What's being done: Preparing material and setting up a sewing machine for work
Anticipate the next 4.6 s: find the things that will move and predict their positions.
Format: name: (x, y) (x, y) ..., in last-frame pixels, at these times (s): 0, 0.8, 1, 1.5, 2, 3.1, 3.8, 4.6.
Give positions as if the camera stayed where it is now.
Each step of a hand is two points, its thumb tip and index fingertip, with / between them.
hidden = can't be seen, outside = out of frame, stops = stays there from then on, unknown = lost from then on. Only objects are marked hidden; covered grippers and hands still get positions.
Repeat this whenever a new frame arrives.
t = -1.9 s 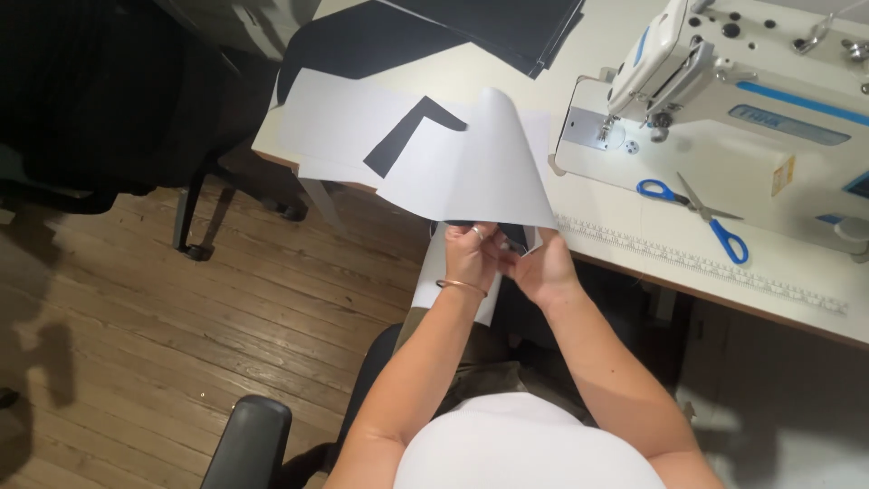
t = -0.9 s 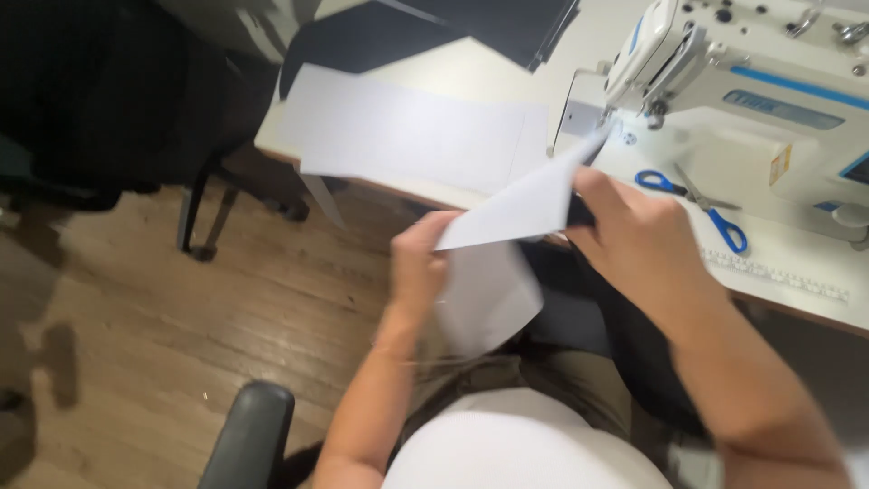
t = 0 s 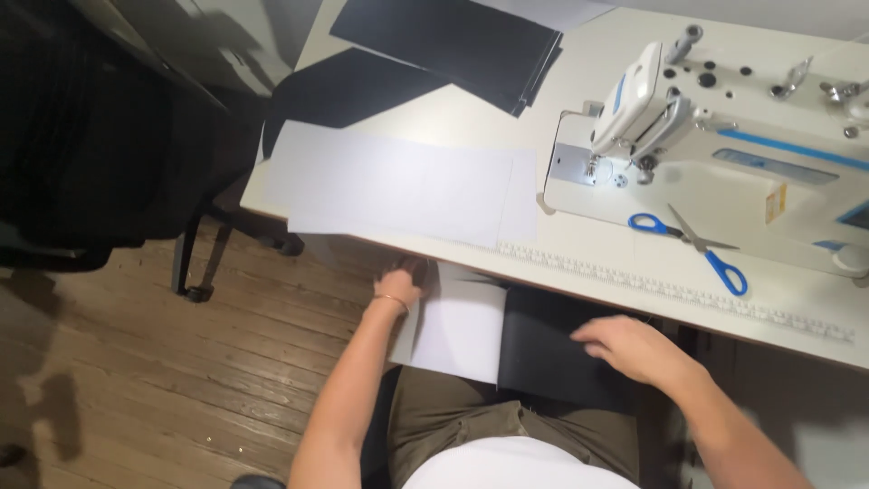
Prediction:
black and white sewn fabric panel: (501, 336) (482, 328) (482, 328) (482, 328) (482, 328) hidden hidden hidden
black and white sewn fabric panel: (448, 43) (439, 15) (445, 11) (443, 135) (484, 228) (534, 348) (496, 353) (496, 353)
black and white sewn fabric panel: hidden hidden hidden (451, 40) (451, 40) (451, 40) (451, 40) (439, 22)
left hand: (420, 286)/(415, 281) (399, 238)/(409, 223) (400, 206)/(410, 187) (438, 134)/(442, 144) (457, 233)/(444, 216) (401, 325)/(399, 330) (362, 328)/(370, 343) (400, 214)/(407, 216)
right hand: (592, 345)/(582, 331) (494, 67)/(490, 64) (502, 35)/(495, 42) (505, 80)/(494, 97) (553, 298)/(548, 298) (669, 409)/(667, 428) (594, 365)/(599, 385) (456, 70)/(457, 52)

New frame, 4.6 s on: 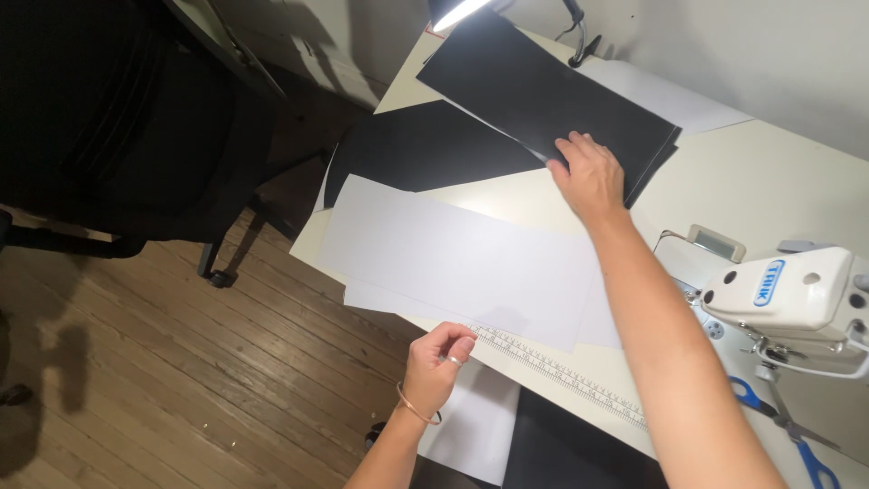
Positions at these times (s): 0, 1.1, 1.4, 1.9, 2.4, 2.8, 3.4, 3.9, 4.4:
black and white sewn fabric panel: (546, 102) (587, 445) (588, 467) (564, 463) (533, 441) (533, 441) (533, 441) hidden hidden
black and white sewn fabric panel: hidden (551, 114) (551, 114) (551, 114) (551, 114) (545, 95) (571, 235) (559, 466) (547, 447)
left hand: (467, 341)/(475, 343) (436, 373)/(472, 367) (433, 401)/(428, 387) (406, 388)/(403, 400) (357, 356)/(329, 352) (350, 313)/(343, 298) (512, 297)/(509, 272) (457, 445)/(457, 422) (438, 412)/(435, 425)
right hand: (553, 161)/(560, 141) outside outside outside (583, 284)/(584, 274) (545, 162)/(557, 145) (643, 282)/(643, 268) outside outside

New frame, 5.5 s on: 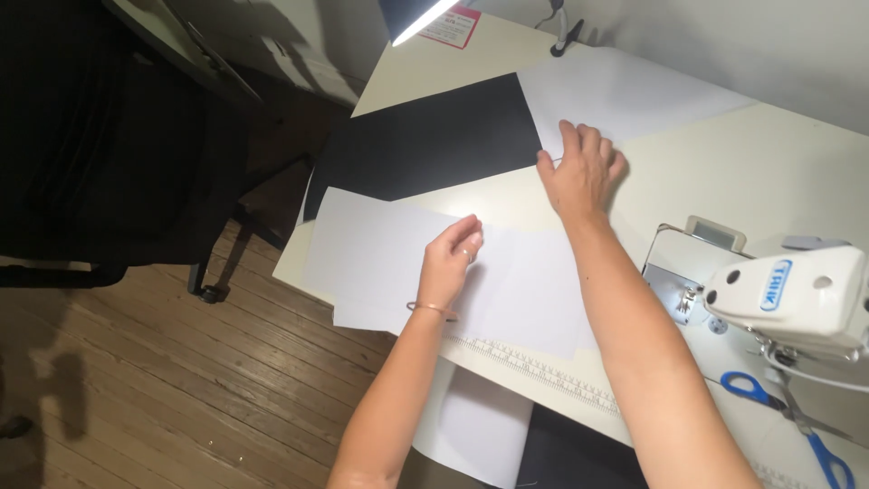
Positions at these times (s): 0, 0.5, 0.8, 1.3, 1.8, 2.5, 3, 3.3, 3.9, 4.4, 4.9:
long white-black-white fabric strip: (432, 140) (568, 131) (582, 117) (568, 126) (515, 161) (519, 179) (520, 198) (518, 205) stops
left hand: (478, 232)/(474, 218) (450, 223)/(439, 204) (459, 218)/(453, 198) (437, 105)/(449, 126) (370, 185)/(377, 193) (392, 194)/(408, 178) (357, 305)/(357, 299) (355, 308)/(352, 306) (250, 326)/(190, 383) (315, 288)/(272, 283) (324, 290)/(289, 286)
right hand: (541, 155)/(564, 123) (676, 189)/(684, 148) (604, 181)/(608, 157) (599, 199)/(593, 176) (557, 245)/(546, 225) (554, 239)/(557, 227) (557, 236)/(568, 219) (550, 249)/(572, 226) (549, 253)/(573, 227) stops

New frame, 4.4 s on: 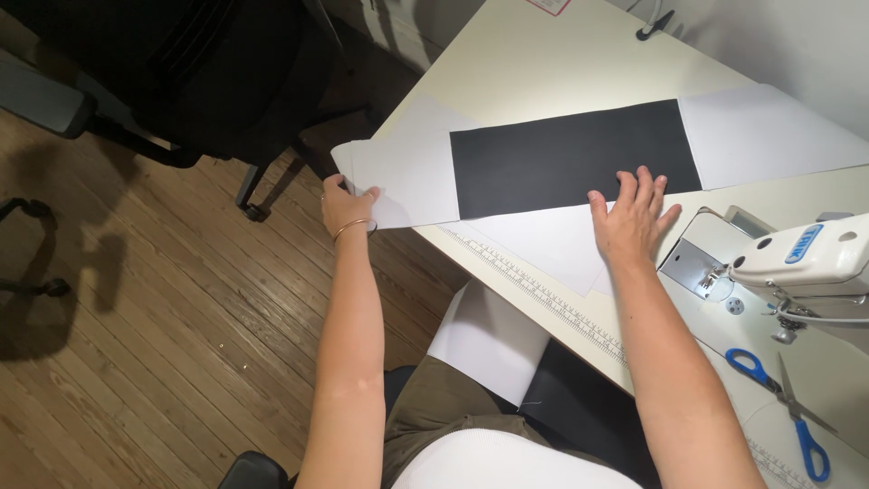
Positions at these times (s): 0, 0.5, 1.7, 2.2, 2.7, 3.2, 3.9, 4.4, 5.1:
long white-black-white fabric strip: (572, 159) (574, 158) (574, 157) (575, 158) (574, 157) (558, 127) (554, 92) (571, 83) (570, 94)
left hand: (375, 191)/(338, 178) (384, 191)/(355, 181) (373, 176)/(370, 158) (372, 175)/(370, 155) (371, 177)/(367, 155) (365, 144)/(348, 99) (356, 103)/(333, 72) (362, 101)/(362, 73) (466, 230)/(470, 213)
right hand: (594, 193)/(620, 178) (593, 193)/(620, 179) (594, 192)/(621, 178) (595, 191)/(620, 178) (595, 190)/(620, 178) (601, 196)/(618, 179) (598, 193)/(608, 173) (615, 126)/(636, 107) (602, 234)/(627, 199)

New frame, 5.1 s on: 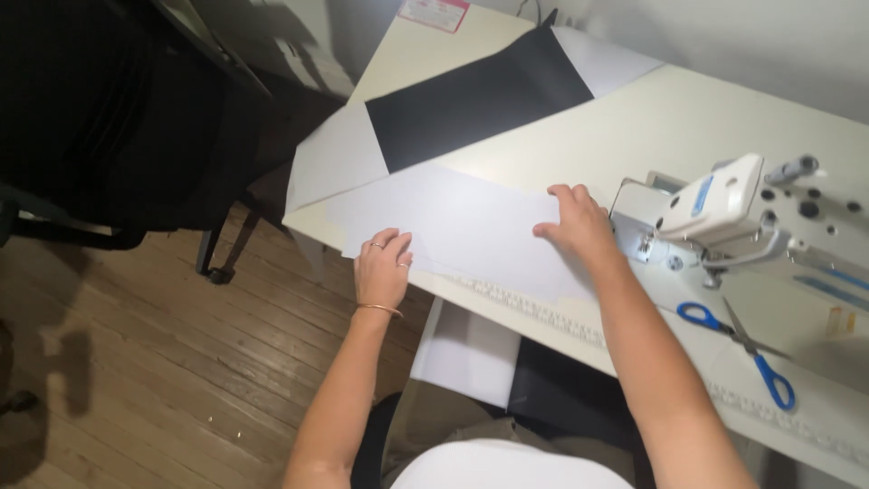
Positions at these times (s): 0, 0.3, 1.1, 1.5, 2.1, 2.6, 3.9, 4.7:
black and white sewn fabric panel: (515, 374) (515, 374) (515, 374) (515, 374) (515, 374) (515, 374) (515, 374) outside
stack of white fabric sheets: (468, 234) (495, 302) (540, 325) (521, 331) outside outside outside outside
left hand: (407, 251)/(408, 234) (378, 278)/(368, 268) (425, 317)/(413, 308) (404, 324)/(398, 313) outside/(242, 486) outside outside outside
right hand: (536, 226)/(551, 187) (589, 266)/(592, 245) (620, 337)/(650, 311) (608, 341)/(632, 319) (478, 383)/(476, 351) outside outside outside

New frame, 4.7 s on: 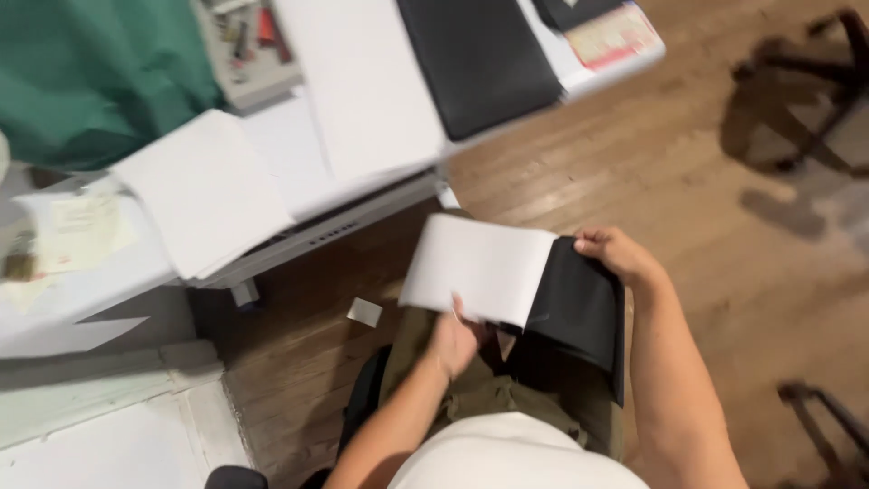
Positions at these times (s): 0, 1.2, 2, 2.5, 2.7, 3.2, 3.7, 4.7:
black and white sewn fabric panel: (540, 283) outside outside outside outside outside outside outside
left hand: (461, 280)/(482, 285) outside outside outside outside outside outside outside
right hand: (573, 248)/(569, 251) outside outside outside outside outside outside outside

